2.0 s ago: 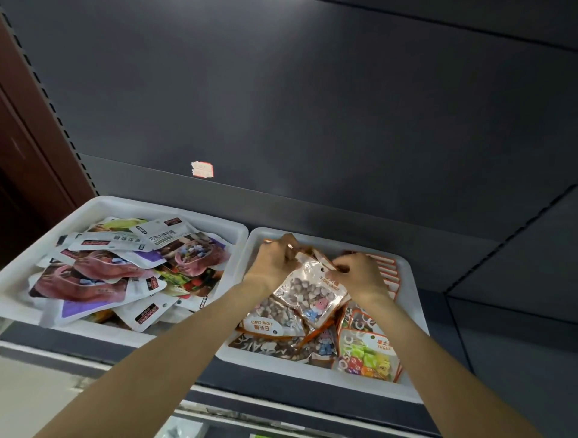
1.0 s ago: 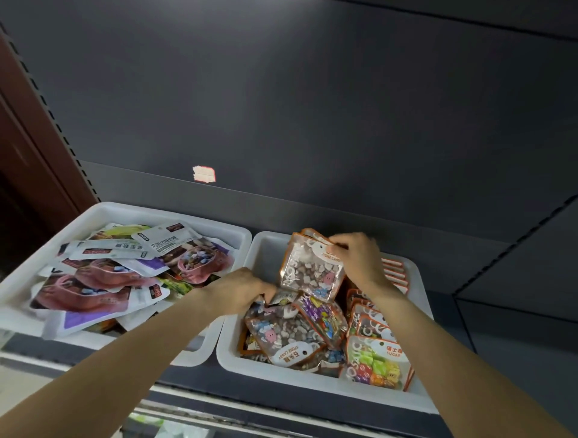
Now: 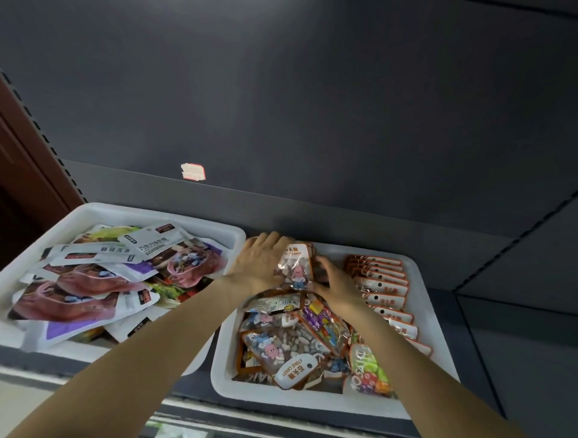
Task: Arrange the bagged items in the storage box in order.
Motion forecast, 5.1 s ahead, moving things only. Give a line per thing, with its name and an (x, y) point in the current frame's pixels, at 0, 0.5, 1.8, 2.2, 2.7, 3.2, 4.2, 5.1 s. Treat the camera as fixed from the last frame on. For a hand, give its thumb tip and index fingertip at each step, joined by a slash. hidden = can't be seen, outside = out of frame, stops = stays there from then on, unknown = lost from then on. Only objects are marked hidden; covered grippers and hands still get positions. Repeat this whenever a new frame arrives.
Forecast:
orange fruit candy bag: (324, 323) (322, 328) (300, 318) (300, 332) (422, 393) (390, 376) stops
orange fruit candy bag: hidden hidden hidden hidden (333, 340) (333, 340) (325, 323) (347, 316)
left hand: (290, 274)/(294, 234) (287, 274)/(301, 241) (260, 303)/(270, 267) (254, 301)/(266, 266) (332, 344)/(339, 304) (319, 358)/(320, 312) (279, 321)/(291, 280) (321, 331)/(322, 288)
right hand: (307, 282)/(311, 255) (313, 305)/(323, 278) (290, 306)/(308, 269) (315, 296)/(324, 271) (403, 336)/(393, 329) (379, 360)/(365, 349) (320, 304)/(318, 298) (368, 309)/(368, 303)

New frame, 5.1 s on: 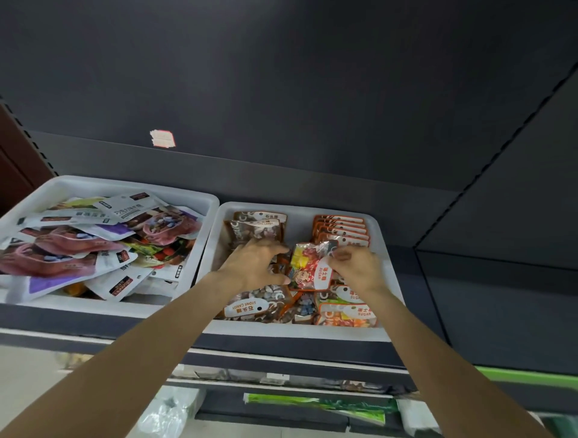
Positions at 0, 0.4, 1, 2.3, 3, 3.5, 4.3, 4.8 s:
orange fruit candy bag: (313, 266) (328, 256) (401, 278) (348, 314) stops
brown stone candy bag: (256, 303) (256, 303) (256, 303) (256, 303) (252, 287) (250, 276) (285, 236) (280, 245)
brown stone candy bag: hidden hidden hidden (253, 257) (254, 241) (251, 246) (248, 238) (236, 227)
left hand: (288, 278)/(290, 243) (297, 277)/(296, 245) (323, 301)/(326, 280) (238, 276)/(245, 231) (234, 229)/(243, 201) (239, 234)/(246, 219) (236, 220)/(233, 199) (222, 211)/(216, 213)
right hand: (331, 257)/(331, 254) (349, 251)/(343, 241) (415, 254)/(408, 248) (264, 281)/(272, 238) (283, 275)/(278, 257) (265, 290)/(286, 262) (307, 223)/(288, 213) (295, 229)/(289, 219)

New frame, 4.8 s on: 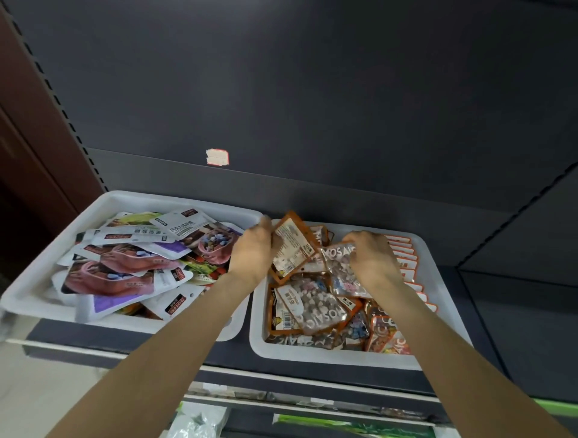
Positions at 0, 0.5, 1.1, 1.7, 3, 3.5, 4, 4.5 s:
brown stone candy bag: (346, 269) (341, 268) (350, 276) (305, 266) stops
brown stone candy bag: (291, 247) (283, 239) (305, 252) hidden (317, 247) (342, 262) (309, 244) (310, 241)
left hand: (277, 231)/(270, 232) (289, 258)/(284, 254) (296, 242)/(295, 227) (307, 255)/(303, 242) (288, 252)/(293, 244) (286, 248)/(291, 247) (288, 253)/(298, 219) (284, 249)/(291, 220)
right hand: (353, 251)/(344, 239) (344, 249)/(337, 239) (346, 242)/(337, 243) (309, 250)/(310, 250) (303, 234)/(296, 231) (352, 264)/(342, 257) (321, 235)/(318, 235) (335, 235)/(332, 230)

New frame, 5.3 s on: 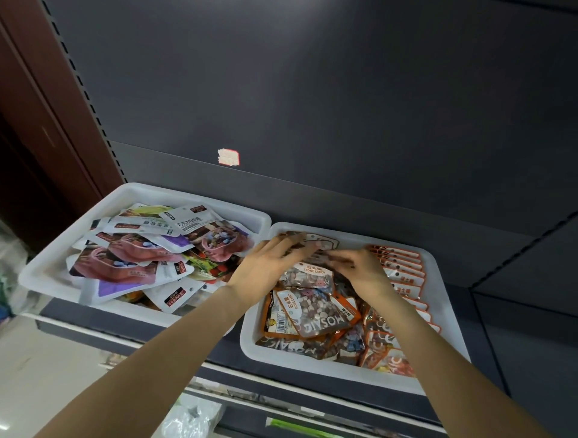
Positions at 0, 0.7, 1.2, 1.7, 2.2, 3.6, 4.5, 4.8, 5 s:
brown stone candy bag: (306, 275) (308, 266) (309, 263) (310, 269) (299, 267) stops
orange fruit candy bag: (350, 312) (350, 312) (355, 316) (366, 268) (371, 300) (424, 284) (400, 291) (396, 295) (392, 297)
brown stone candy bag: (313, 312) (313, 312) (313, 312) (313, 312) (313, 312) (313, 312) (313, 312) (313, 312) (338, 329)
left hand: (271, 281)/(310, 248) (267, 262)/(314, 233) (288, 266)/(309, 230) (296, 277)/(315, 238) (324, 289)/(341, 257) (384, 325)/(387, 312) (391, 314)/(392, 301) (387, 320)/(388, 303) (339, 309)/(341, 291)
right hand: (329, 262)/(324, 251) (330, 294)/(332, 285) (344, 288)/(340, 279) (372, 253)/(361, 246) (392, 270)/(380, 253) (420, 249)/(421, 256) (408, 289)/(398, 280) (412, 296)/(398, 283) (400, 290)/(389, 271)

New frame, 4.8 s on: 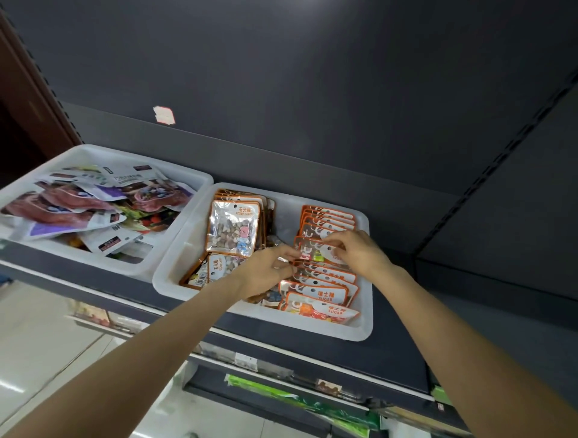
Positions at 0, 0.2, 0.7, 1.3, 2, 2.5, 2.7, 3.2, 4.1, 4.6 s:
brown stone candy bag: (233, 227) (233, 227) (233, 227) (229, 221) (185, 204) (129, 191) (129, 191) (129, 191) hidden hidden
brown stone candy bag: (223, 266) (247, 273) (231, 273) (217, 260) (217, 268) (214, 269) (214, 270) (228, 227) (230, 230) (230, 222)
brown stone candy bag: (197, 275) (197, 275) (197, 275) (197, 275) (197, 275) (197, 275) (197, 275) (197, 275) (197, 275) (202, 251)
left hand: (296, 267)/(303, 253) (254, 256)/(261, 242) (224, 287)/(238, 255) (213, 256)/(232, 240) (211, 260)/(225, 209) (212, 262)/(225, 210) (212, 262)/(224, 210) (214, 237)/(220, 220) (214, 250)/(238, 213) (216, 242)/(236, 210)
right hand: (331, 249)/(322, 239) (312, 240)/(306, 223) (243, 261)/(242, 232) (261, 222)/(269, 227) (223, 279)/(244, 245) (220, 285)/(239, 254) (219, 287)/(243, 245) (242, 238)/(256, 228) (246, 272)/(240, 253) (234, 244)/(238, 240)

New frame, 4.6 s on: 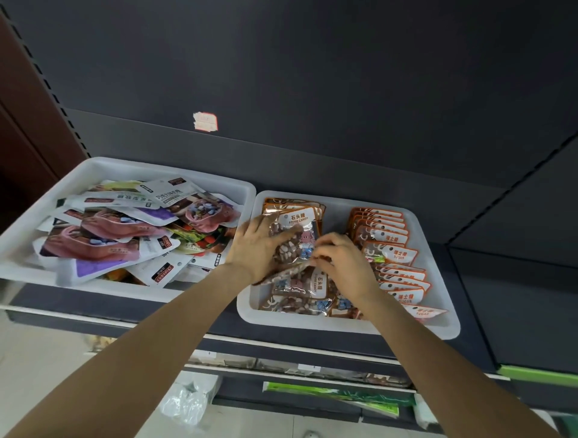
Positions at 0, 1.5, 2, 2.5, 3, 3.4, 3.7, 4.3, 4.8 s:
brown stone candy bag: (296, 235) (308, 211) (308, 211) (308, 211) (308, 211) hidden hidden hidden hidden
brown stone candy bag: (287, 271) (305, 234) (302, 235) (304, 236) (303, 234) (304, 231) (308, 233) (311, 249) (314, 250)
brown stone candy bag: (303, 284) (303, 284) (303, 284) (303, 284) (303, 274) (322, 261) (328, 261) (349, 241) (344, 244)
left hand: (279, 256)/(298, 220) (282, 254)/(298, 200) (293, 246)/(300, 192) (291, 249)/(297, 195) (293, 249)/(295, 193) (292, 241)/(290, 189) (284, 240)/(297, 191) (294, 254)/(304, 200) (311, 235)/(322, 203)
right hand: (309, 258)/(308, 253) (308, 233)/(314, 216) (309, 264)/(322, 234) (323, 258)/(329, 252) (331, 254)/(327, 239) (348, 247)/(349, 231) (350, 245)/(349, 239) (364, 230)/(362, 230) (356, 236)/(354, 227)

